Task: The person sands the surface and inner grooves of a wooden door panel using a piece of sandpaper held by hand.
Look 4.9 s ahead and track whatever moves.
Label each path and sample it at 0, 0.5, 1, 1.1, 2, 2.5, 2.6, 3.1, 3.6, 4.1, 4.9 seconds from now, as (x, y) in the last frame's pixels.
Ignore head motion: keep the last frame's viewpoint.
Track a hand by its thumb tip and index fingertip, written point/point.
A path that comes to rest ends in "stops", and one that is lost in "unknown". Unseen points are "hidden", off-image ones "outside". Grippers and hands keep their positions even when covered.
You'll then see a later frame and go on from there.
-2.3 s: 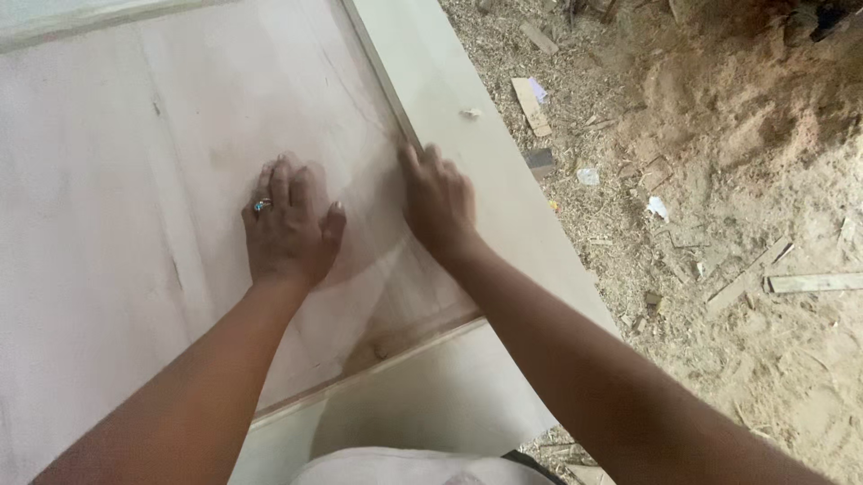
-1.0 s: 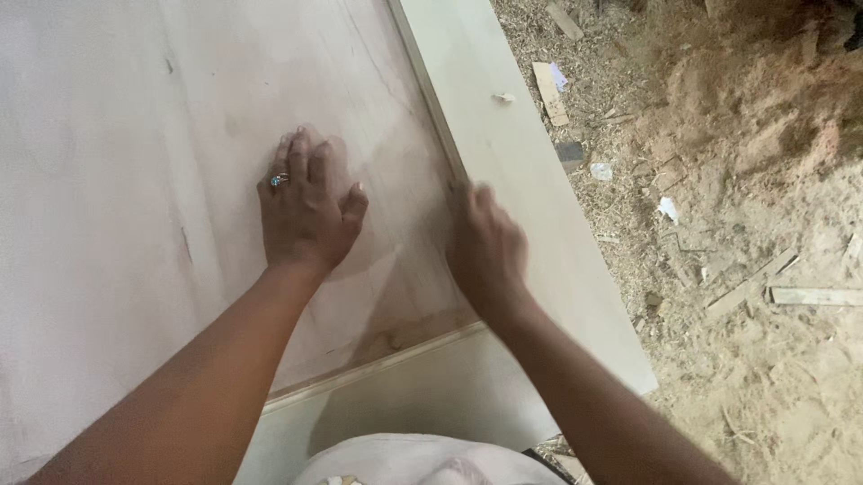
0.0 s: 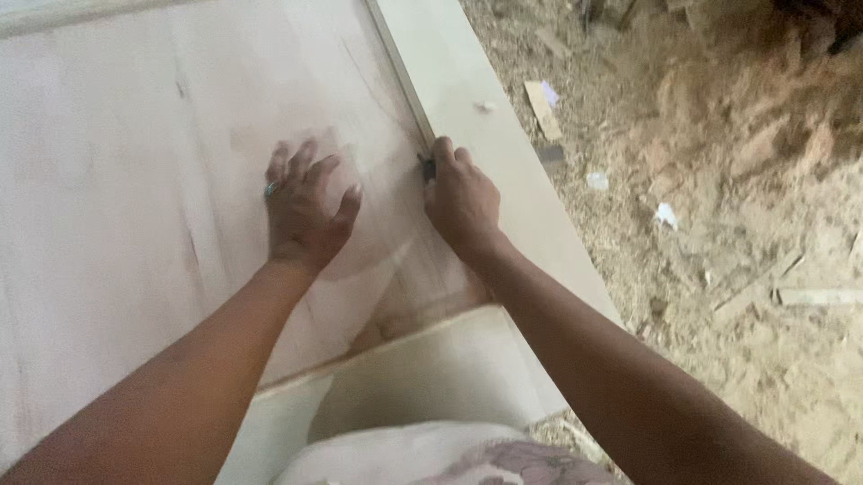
dark folded sandpaper: (427, 168) (419, 182) (440, 213) (439, 213) (443, 202) (464, 258) (459, 249) (435, 232) (425, 208) (459, 303) (451, 270)
left hand: (353, 190)/(330, 159) (438, 160)/(430, 186) (447, 194)/(421, 188) (444, 203)/(423, 203) (444, 184)/(432, 189) (464, 245)/(454, 234) (455, 232)/(449, 221) (436, 217)/(423, 212) (427, 188)/(415, 189) (450, 284)/(434, 266) (442, 261)/(429, 238)
right hand: (435, 182)/(440, 153) (444, 211)/(452, 169) (475, 215)/(481, 167) (477, 222)/(479, 174) (482, 217)/(481, 171) (474, 219)/(476, 184) (472, 216)/(474, 182) (471, 219)/(469, 186) (467, 220)/(464, 193) (468, 217)/(463, 188) (461, 214)/(462, 190)

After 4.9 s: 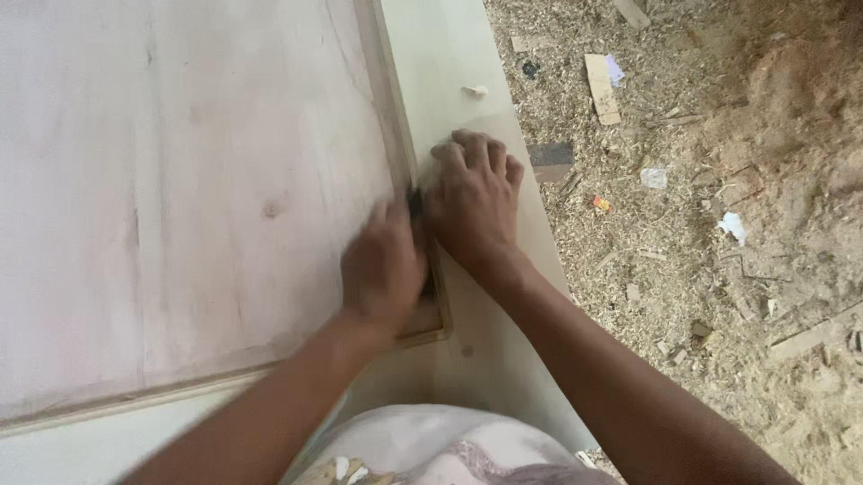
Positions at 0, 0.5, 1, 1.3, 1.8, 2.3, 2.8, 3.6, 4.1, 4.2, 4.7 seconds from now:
dark folded sandpaper: (419, 240) (405, 169) (420, 202) (397, 121) (397, 85) (405, 34) (418, 146) (415, 210) (395, 286) (366, 250) (386, 254)
left hand: (409, 229)/(400, 202) (403, 146)/(390, 149) (414, 188)/(405, 184) (397, 94)/(385, 102) (393, 60)/(380, 67) (397, 12)/(385, 25) (413, 127)/(398, 121) (414, 184)/(401, 180) (371, 272)/(367, 237) (365, 231)/(340, 203) (380, 263)/(356, 224)
right hand: (434, 179)/(440, 152) (426, 170)/(439, 143) (434, 174)/(442, 147) (440, 170)/(436, 137) (452, 173)/(442, 142) (465, 201)/(455, 159) (449, 189)/(447, 154) (456, 232)/(450, 188) (458, 235)/(452, 192) (451, 231)/(446, 190) (388, 267)/(374, 232)

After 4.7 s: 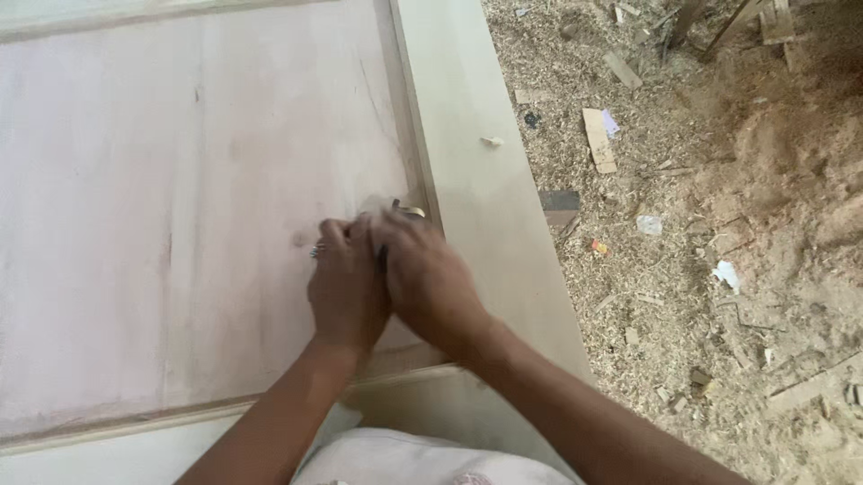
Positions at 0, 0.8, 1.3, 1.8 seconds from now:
dark folded sandpaper: (388, 242) (342, 147) (360, 207) (334, 120)
left hand: (383, 252)/(362, 218) (277, 211)/(221, 184) (274, 203)/(220, 176) (266, 196)/(231, 167)
right hand: (391, 251)/(378, 222) (297, 184)/(326, 125) (328, 257)/(341, 190) (293, 154)/(318, 91)

